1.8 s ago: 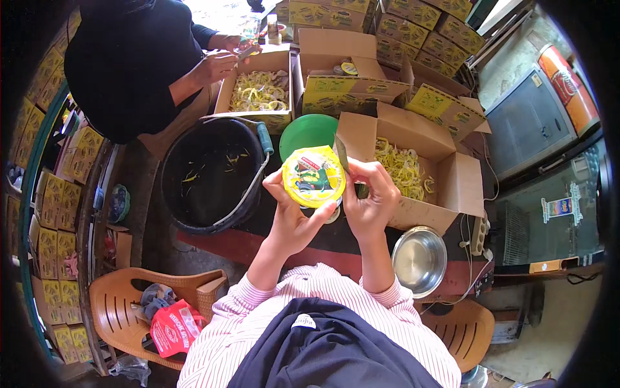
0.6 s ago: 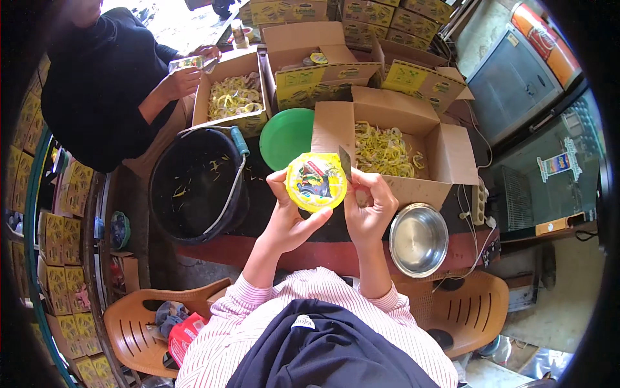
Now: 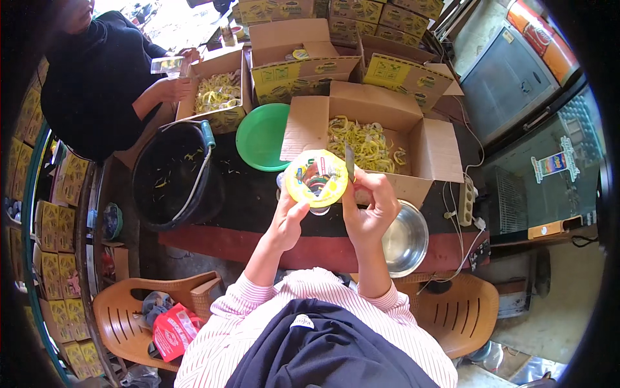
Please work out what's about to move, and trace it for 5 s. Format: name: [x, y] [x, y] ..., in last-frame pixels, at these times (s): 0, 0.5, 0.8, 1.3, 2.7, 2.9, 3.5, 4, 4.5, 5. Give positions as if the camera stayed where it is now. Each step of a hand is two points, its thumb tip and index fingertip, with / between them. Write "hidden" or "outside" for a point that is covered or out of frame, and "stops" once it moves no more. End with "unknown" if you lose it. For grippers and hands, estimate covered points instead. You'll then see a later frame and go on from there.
clear plastic cup with yellow lid rim: [316, 178] [334, 181] [345, 185] [343, 154] [363, 130] stops
metal cutter blade: [350, 164] [371, 177] [377, 176] [376, 141] [395, 128] [390, 129] [389, 125] stops
left hand: [314, 204]/[299, 160] [342, 209]/[332, 170] [355, 214]/[333, 168] [360, 182]/[337, 139] [374, 147]/[369, 124] [372, 148]/[366, 126] [372, 153]/[371, 133] [374, 152]/[374, 134] [374, 150]/[374, 136] [371, 154]/[375, 141]
right hand: [346, 181]/[354, 171] [371, 193]/[376, 188] [375, 191]/[380, 186] [374, 163]/[380, 157] [390, 141]/[397, 133] [388, 143]/[394, 135] [388, 139]/[393, 127] [389, 138]/[394, 133] [387, 139]/[394, 135] [388, 138]/[393, 129]

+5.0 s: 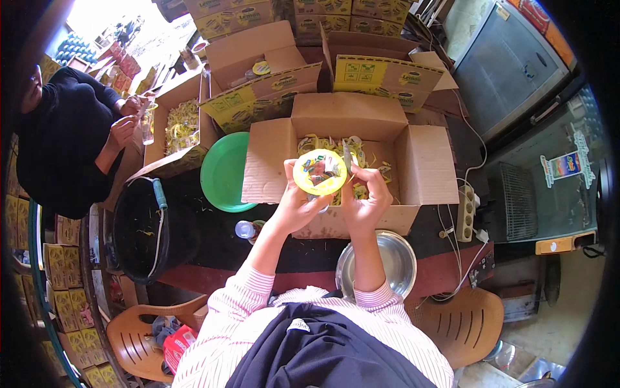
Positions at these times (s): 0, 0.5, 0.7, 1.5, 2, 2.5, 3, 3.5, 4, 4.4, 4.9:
metal cutter blade: [347, 158] [355, 156] [357, 159] [351, 160] [348, 158] [358, 158] [347, 170] [352, 160] [355, 172] [351, 163] [352, 163]
left hand: [330, 196]/[334, 178] [336, 198]/[331, 166] [327, 188]/[322, 160] [333, 193]/[332, 171] [339, 203]/[333, 168] [340, 199]/[331, 164] [337, 194]/[326, 162] [340, 202]/[332, 167] [339, 198]/[330, 163] [338, 199]/[330, 166] [334, 193]/[320, 162]
right hand: [347, 176]/[352, 166] [353, 174]/[359, 165] [352, 178]/[359, 171] [351, 178]/[356, 168] [354, 177]/[355, 164] [359, 177]/[362, 166] [360, 188]/[356, 177] [358, 178]/[359, 167] [358, 187]/[360, 176] [352, 179]/[356, 169] [352, 180]/[357, 172]

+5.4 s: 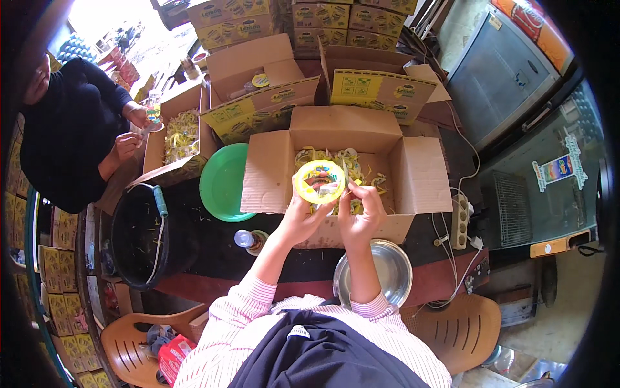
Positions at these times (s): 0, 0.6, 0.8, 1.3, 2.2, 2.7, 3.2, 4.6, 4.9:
left hand: [331, 202]/[328, 183] [335, 215]/[327, 181] [335, 216]/[329, 181] [332, 200]/[321, 175] [331, 204]/[322, 177] [328, 204]/[312, 171] [326, 212]/[320, 175] [334, 208]/[322, 174] [335, 210]/[327, 175]

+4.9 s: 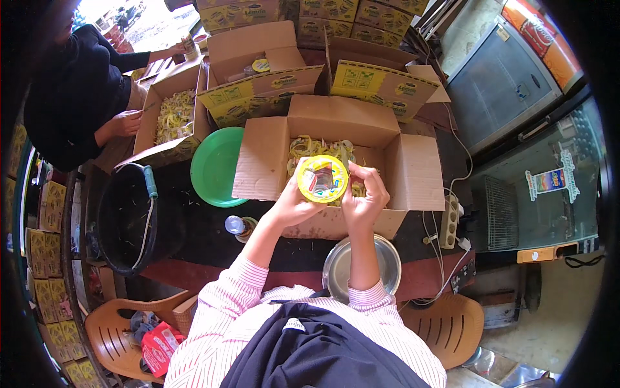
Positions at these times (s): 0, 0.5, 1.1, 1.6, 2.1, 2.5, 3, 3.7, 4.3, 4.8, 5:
clear plastic cup with yellow lid rim: [323, 178] [314, 167] [321, 175] [317, 169] [321, 175] [312, 176] [306, 173] [310, 173] [316, 175] [300, 172] [295, 175]
metal cutter blade: [346, 162] [345, 167] [343, 162] [345, 167] [344, 160] [356, 150] [351, 158] [336, 165] [344, 158] [355, 163] [344, 172]
left hand: [332, 200]/[327, 164] [323, 188]/[318, 160] [329, 195]/[325, 164] [326, 190]/[323, 164] [328, 194]/[325, 167] [313, 194]/[315, 159] [311, 193]/[307, 157] [321, 193]/[312, 156] [325, 197]/[317, 159] [298, 187]/[302, 158] [296, 189]/[300, 156]
right hand: [348, 177]/[350, 164] [346, 180]/[348, 170] [346, 176]/[346, 163] [346, 183]/[349, 172] [345, 174]/[347, 163] [358, 165]/[361, 155] [350, 173]/[368, 147] [337, 179]/[341, 169] [344, 176]/[348, 163] [351, 173]/[364, 150] [347, 183]/[361, 154]

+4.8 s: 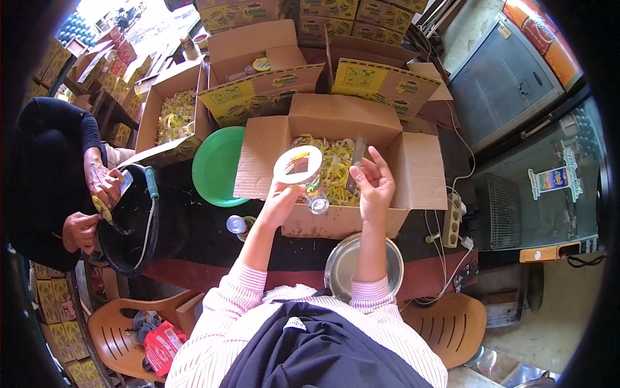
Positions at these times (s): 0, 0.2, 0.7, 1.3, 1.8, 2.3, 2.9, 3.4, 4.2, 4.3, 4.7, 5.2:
clear plastic cup with yellow lid rim: [302, 172] [297, 174] [284, 210] [235, 253] [166, 243] [161, 242] [171, 245] [162, 256] [164, 240] [164, 239] [180, 244] [168, 259]
metal cutter blade: [356, 162] [346, 172] [369, 250] [364, 256] [375, 258] [377, 258] [351, 232] [167, 249] [172, 232] [171, 232] [175, 237] [179, 242]
left hand: [300, 186]/[304, 157] [297, 189]/[301, 156] [304, 237]/[288, 193] [259, 272]/[227, 235] [189, 256]/[166, 232] [180, 258]/[160, 230] [186, 265]/[157, 234] [178, 278]/[155, 238] [179, 266]/[156, 225] [178, 268]/[160, 225] [188, 278]/[186, 229] [169, 294]/[190, 259]
right hand: [353, 172]/[366, 149] [349, 182]/[363, 153] [369, 257]/[382, 244] [365, 266]/[372, 251] [374, 272]/[390, 253] [378, 269]/[391, 256] [346, 245]/[354, 236] [192, 255]/[171, 249] [198, 230]/[165, 216] [196, 231]/[164, 217] [200, 234]/[168, 223] [197, 245]/[169, 229]

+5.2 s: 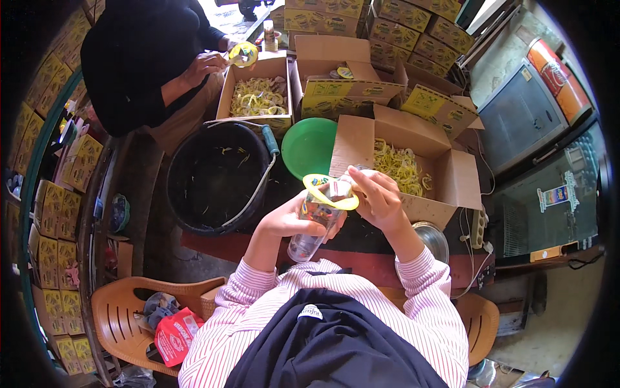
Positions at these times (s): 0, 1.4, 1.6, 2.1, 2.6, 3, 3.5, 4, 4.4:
clear plastic cup with yellow lid rim: [325, 200] [332, 188] [334, 190] [333, 203] [333, 205] [336, 179] [336, 180] [337, 184] [333, 192]
metal cutter blade: [340, 185] [348, 176] [348, 177] [349, 187] [351, 187] [357, 169] [359, 166] [358, 173] [354, 181]
left hand: [323, 234]/[345, 203] [339, 215]/[338, 183] [340, 220]/[344, 190] [333, 234]/[349, 212] [317, 224]/[352, 219] [343, 209]/[336, 167] [346, 204]/[334, 167] [344, 210]/[341, 176] [340, 217]/[343, 186]
right hand: [347, 194]/[349, 167] [359, 181]/[354, 158] [358, 185]/[355, 161] [356, 197]/[352, 175] [354, 201]/[351, 179] [365, 174]/[360, 153] [365, 171]/[364, 148] [362, 177]/[361, 155] [360, 185]/[359, 163]

